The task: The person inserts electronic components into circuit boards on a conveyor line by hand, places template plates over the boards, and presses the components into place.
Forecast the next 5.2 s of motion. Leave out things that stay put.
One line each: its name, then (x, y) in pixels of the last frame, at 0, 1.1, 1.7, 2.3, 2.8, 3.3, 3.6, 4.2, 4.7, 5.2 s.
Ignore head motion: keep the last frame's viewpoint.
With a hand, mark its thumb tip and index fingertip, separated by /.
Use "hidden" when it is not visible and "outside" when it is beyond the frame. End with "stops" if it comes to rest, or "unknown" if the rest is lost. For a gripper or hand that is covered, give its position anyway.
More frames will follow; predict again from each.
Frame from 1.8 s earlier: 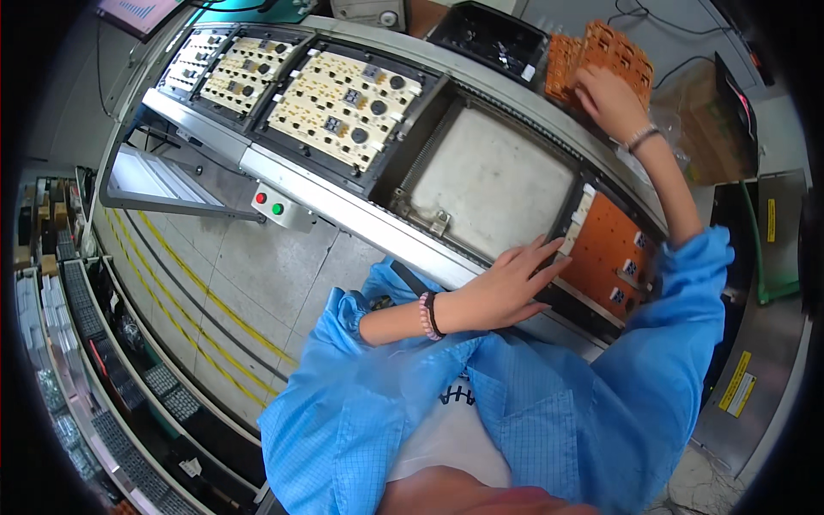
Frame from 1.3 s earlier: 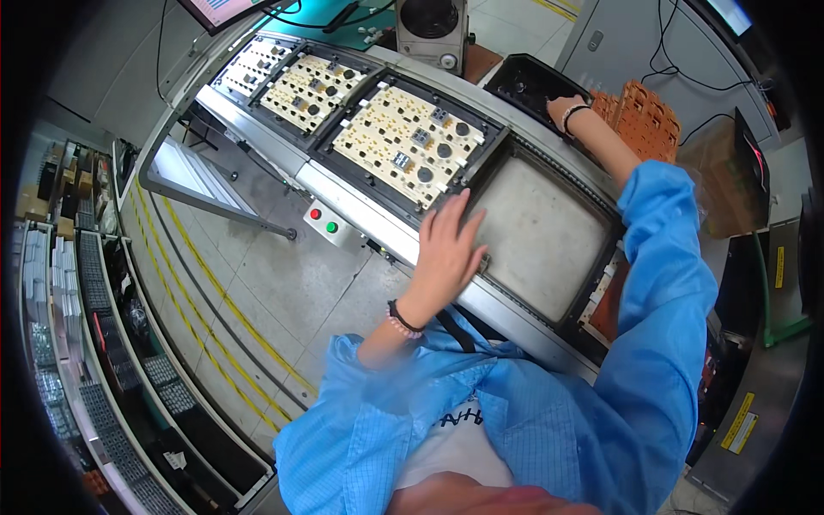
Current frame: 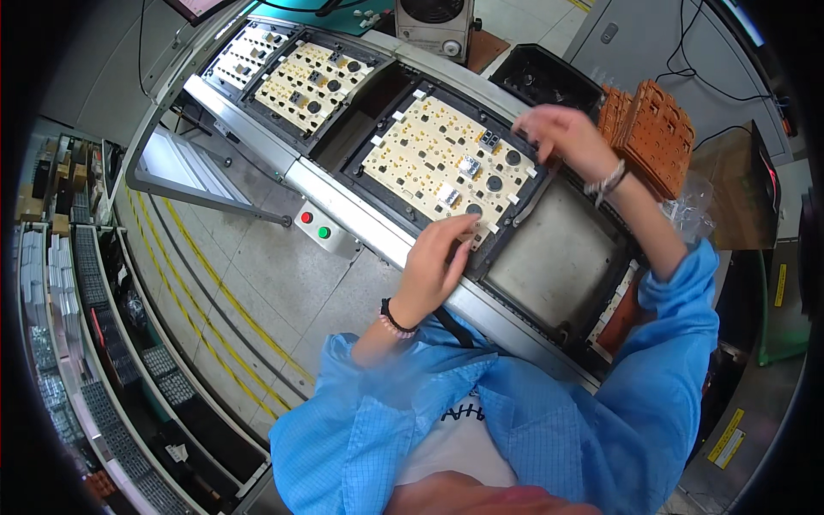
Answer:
small black electronic component: hidden (509, 171) (522, 150) (533, 133) (530, 139) (527, 146) (525, 150) (509, 186) (511, 173) (507, 170)
left hand: (469, 247)/(473, 221) (454, 251)/(457, 238) (436, 262)/(446, 253) (440, 257)/(452, 249) (435, 261)/(446, 255) (449, 262)/(449, 253) (452, 251)/(470, 236) (451, 239)/(454, 230) (460, 231)/(469, 220) (466, 233)/(474, 219)
right hand: (524, 123)/(514, 127) (513, 169)/(490, 171) (533, 154)/(520, 148) (540, 133)/(529, 129) (529, 161)/(534, 154) (527, 169)/(530, 163) (532, 147)/(526, 150) (516, 185)/(509, 186) (513, 169)/(511, 169) (511, 165)/(512, 165)

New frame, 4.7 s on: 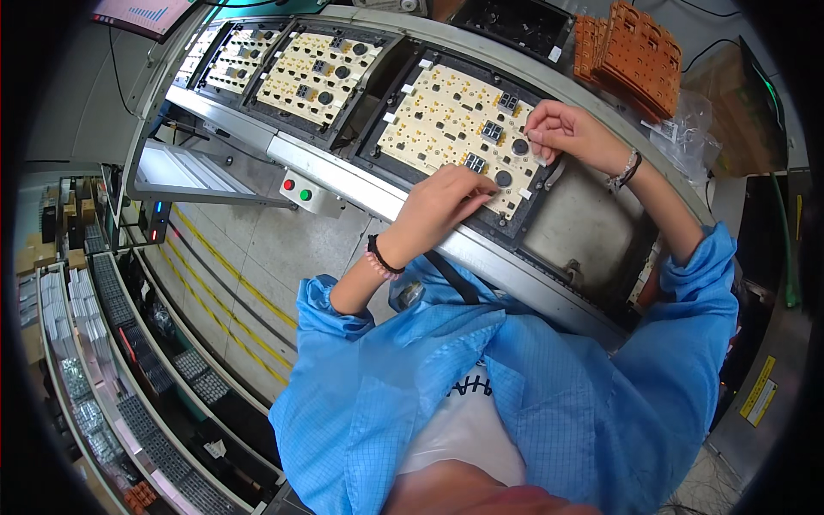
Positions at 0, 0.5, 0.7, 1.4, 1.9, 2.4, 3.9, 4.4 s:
small black electronic component: (529, 138) (525, 135) (522, 135) (521, 162) hidden hidden hidden hidden
left hand: (485, 201)/(492, 190) (491, 202)/(498, 188) (488, 200)/(494, 185) (490, 200)/(491, 184) (483, 201)/(492, 185) (479, 202)/(487, 187) (464, 197)/(478, 186) (461, 199)/(471, 187)
right hand: (531, 134)/(528, 133) (528, 130)/(529, 130) (526, 129)/(526, 128) (526, 164)/(528, 153) (534, 167)/(529, 160) (526, 163)/(527, 156) (517, 161)/(521, 151) (517, 161)/(521, 151)

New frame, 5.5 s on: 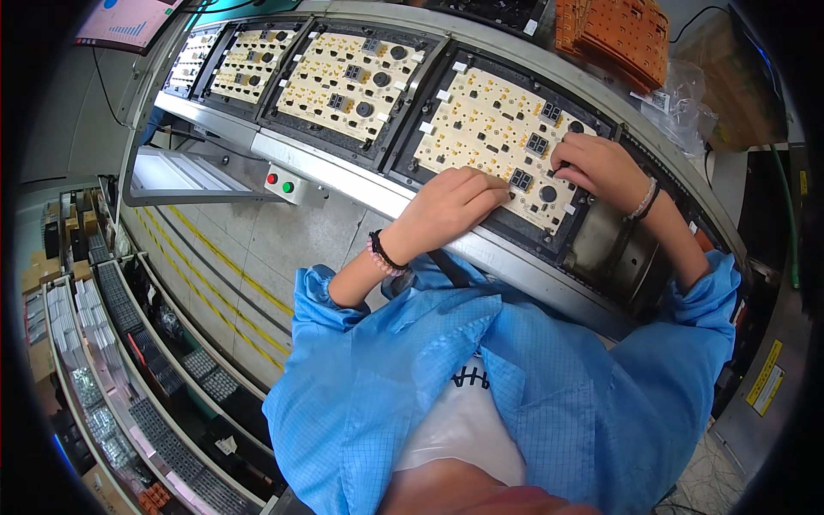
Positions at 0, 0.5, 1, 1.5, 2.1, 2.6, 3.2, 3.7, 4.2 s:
left hand: (488, 207)/(509, 195) (483, 203)/(501, 191) (480, 203)/(495, 191) (468, 197)/(486, 186) (462, 192)/(476, 180) (454, 187)/(470, 176) (447, 184)/(461, 173) (439, 182)/(456, 168) (429, 183)/(446, 170)

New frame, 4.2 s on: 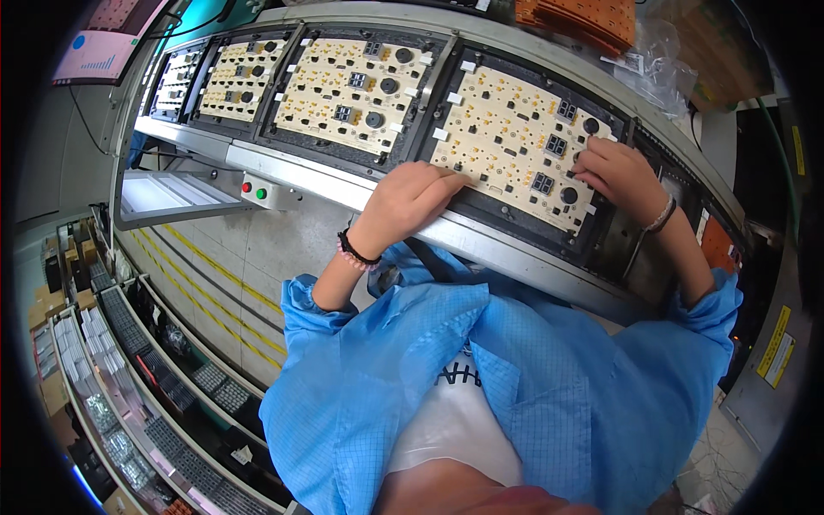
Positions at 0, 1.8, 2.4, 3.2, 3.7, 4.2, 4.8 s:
left hand: (447, 191)/(465, 178) (418, 177)/(436, 165) (473, 107)/(469, 68) (472, 161)/(466, 95) (455, 200)/(452, 127) (533, 246)/(534, 189) (466, 213)/(477, 168)
right hand: (581, 179)/(586, 171) (592, 179)/(609, 176) (624, 173)/(619, 128) (600, 206)/(601, 163) (601, 225)/(595, 179) (591, 152)/(571, 111) outside

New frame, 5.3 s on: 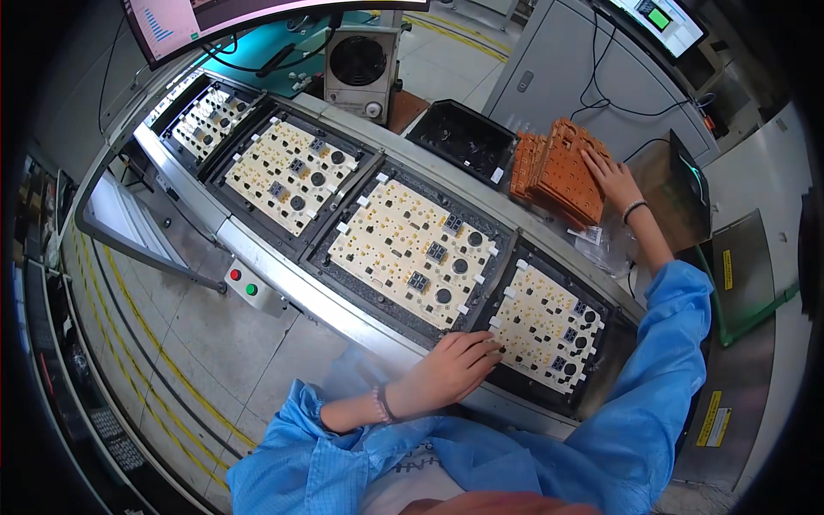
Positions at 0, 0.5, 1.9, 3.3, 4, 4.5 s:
black carrier tray with cream circuit board: (546, 324) (546, 324) (542, 328) (608, 356) stops
orange template plate: (574, 170) (574, 192) (540, 330) (608, 354) stops
left hand: (483, 374)/(499, 354) (471, 364)/(489, 351) (468, 380)/(491, 348) (433, 225)/(453, 213) (425, 261)/(438, 247) (405, 290)/(424, 275)
right hand: (597, 172)/(583, 149) (617, 208)/(611, 188) (589, 321)/(588, 295) (518, 276)/(506, 258) (484, 300)/(476, 271) (471, 332)/(463, 305)

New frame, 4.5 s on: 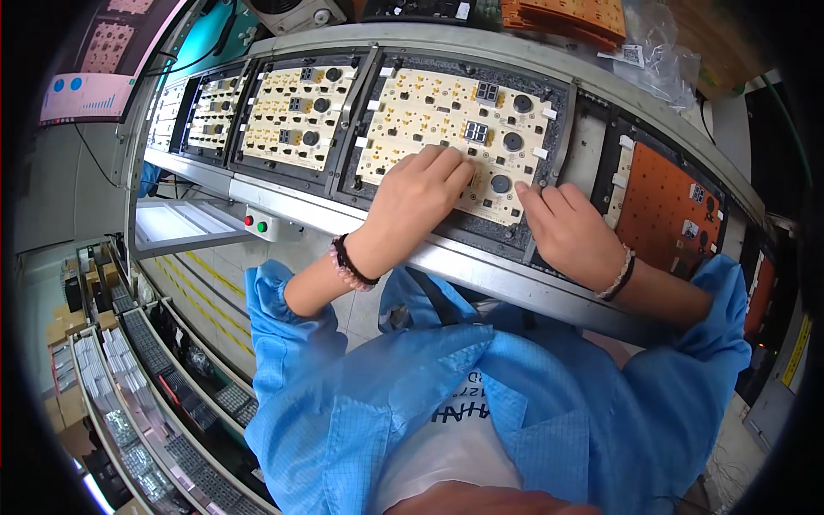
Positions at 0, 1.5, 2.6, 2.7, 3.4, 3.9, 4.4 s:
small black electronic component: hidden hidden hidden hidden hidden outside (557, 13)
left hand: (455, 188)/(470, 165) (398, 198)/(382, 141) (350, 146)/(343, 105) (345, 108)/(350, 81) (395, 20)/(393, 16) (394, 10)/(396, 11) (387, 7)/(385, 10)
right hand: (546, 223)/(528, 191) (445, 14)/(447, 12) (418, 4)/(417, 6) (418, 2)/(417, 4) (419, 17)/(420, 15) outside (562, 3)/(562, 18)

